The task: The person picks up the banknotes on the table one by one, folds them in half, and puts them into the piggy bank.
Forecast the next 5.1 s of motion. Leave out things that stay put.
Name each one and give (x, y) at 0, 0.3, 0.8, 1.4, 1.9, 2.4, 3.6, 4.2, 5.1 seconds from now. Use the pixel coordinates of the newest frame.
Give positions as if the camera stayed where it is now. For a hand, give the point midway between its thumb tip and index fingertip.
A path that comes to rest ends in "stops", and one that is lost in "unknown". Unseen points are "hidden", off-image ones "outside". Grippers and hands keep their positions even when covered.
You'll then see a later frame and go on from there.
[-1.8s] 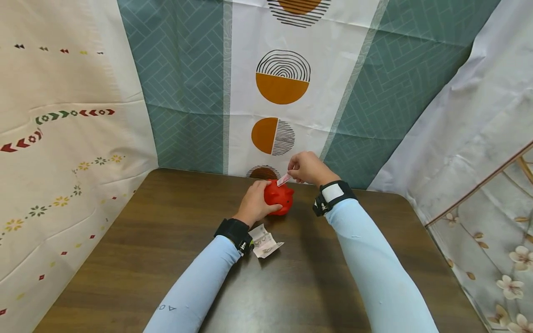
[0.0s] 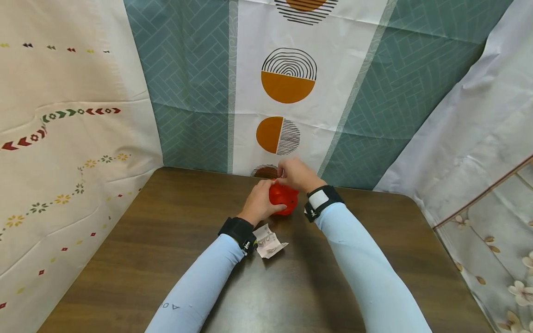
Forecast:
pale 20 banknote: (269, 242) (269, 242) (269, 242) (269, 242) (269, 242) (269, 242) (273, 251) (278, 238) (291, 204)
left hand: (277, 194) (278, 194) (278, 194) (278, 194) (275, 194) (259, 211) (269, 242) (269, 223) (263, 203)
right hand: (276, 179) (276, 182) (276, 185) (279, 189) (281, 188) (284, 209) (274, 249) (282, 233) (312, 203)

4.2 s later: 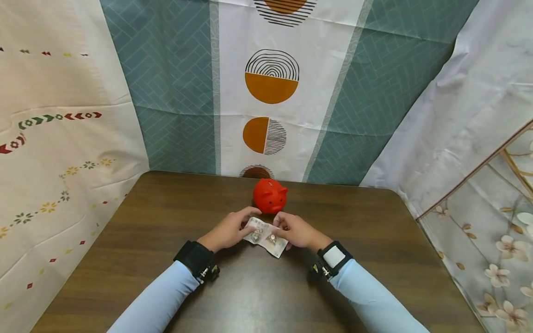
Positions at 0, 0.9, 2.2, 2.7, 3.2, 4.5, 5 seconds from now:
pale 20 banknote: (266, 237) (276, 203) (280, 208) stops
left hand: (257, 223) (249, 203) stops
right hand: (271, 232) (297, 201) (308, 206) stops

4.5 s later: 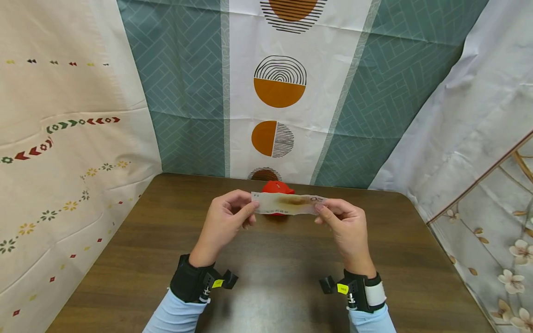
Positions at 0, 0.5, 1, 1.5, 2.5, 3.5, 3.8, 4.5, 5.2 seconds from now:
pale 20 banknote: (287, 204) (287, 207) (286, 205) (280, 227) (286, 211) (286, 221) (287, 232) stops
left hand: (255, 205) (256, 204) (254, 202) (260, 208) (267, 210) (269, 213) (270, 218) (276, 226) (275, 218)
right hand: (315, 206) (315, 208) (315, 203) (304, 216) (295, 209) (296, 212) (301, 219) (294, 223) (293, 221)

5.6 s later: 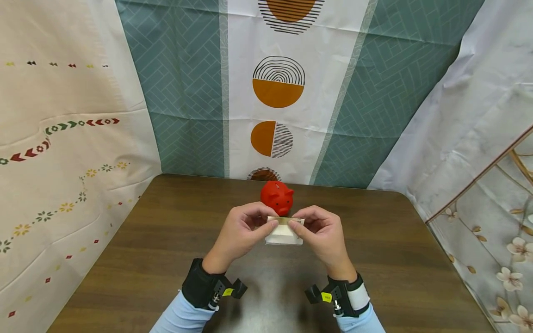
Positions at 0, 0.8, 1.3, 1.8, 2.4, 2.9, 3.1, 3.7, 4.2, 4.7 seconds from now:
pale 20 banknote: (285, 231) (283, 238) (284, 237) (282, 234) (281, 233) (281, 237) (282, 238) (281, 242) (280, 234) (284, 210)
right hand: (291, 221) (284, 227) (288, 226) (291, 224) (293, 221) (289, 226) (287, 228) (284, 230) (286, 220) (280, 217)

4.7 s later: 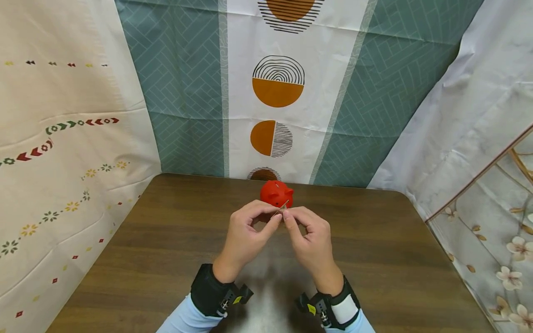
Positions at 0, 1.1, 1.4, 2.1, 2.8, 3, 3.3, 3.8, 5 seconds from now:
pale 20 banknote: (283, 209) (284, 238) (281, 242) (282, 239) (279, 235) (278, 235) (278, 240) stops
left hand: (278, 215) (278, 225) (278, 227) (273, 225) (265, 219) (267, 220) (271, 223) (275, 228) (274, 227)
right hand: (279, 216) (284, 224) (282, 227) (287, 226) (291, 223) (290, 223) (286, 226) (284, 229) (283, 229)

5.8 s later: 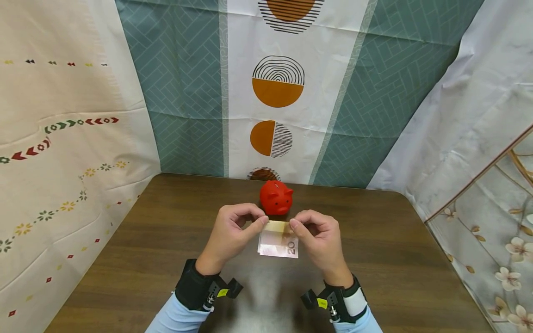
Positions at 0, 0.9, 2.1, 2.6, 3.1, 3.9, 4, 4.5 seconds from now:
pale 20 banknote: (278, 240) (278, 236) (279, 245) (282, 223) (284, 218) (284, 227) stops
left hand: (264, 222) (265, 220) (275, 227) (264, 214) (265, 216) (264, 222) (266, 223) (275, 227)
right hand: (289, 224) (292, 222) (282, 228) (297, 222) (299, 218) (301, 222) (297, 223) (290, 225)

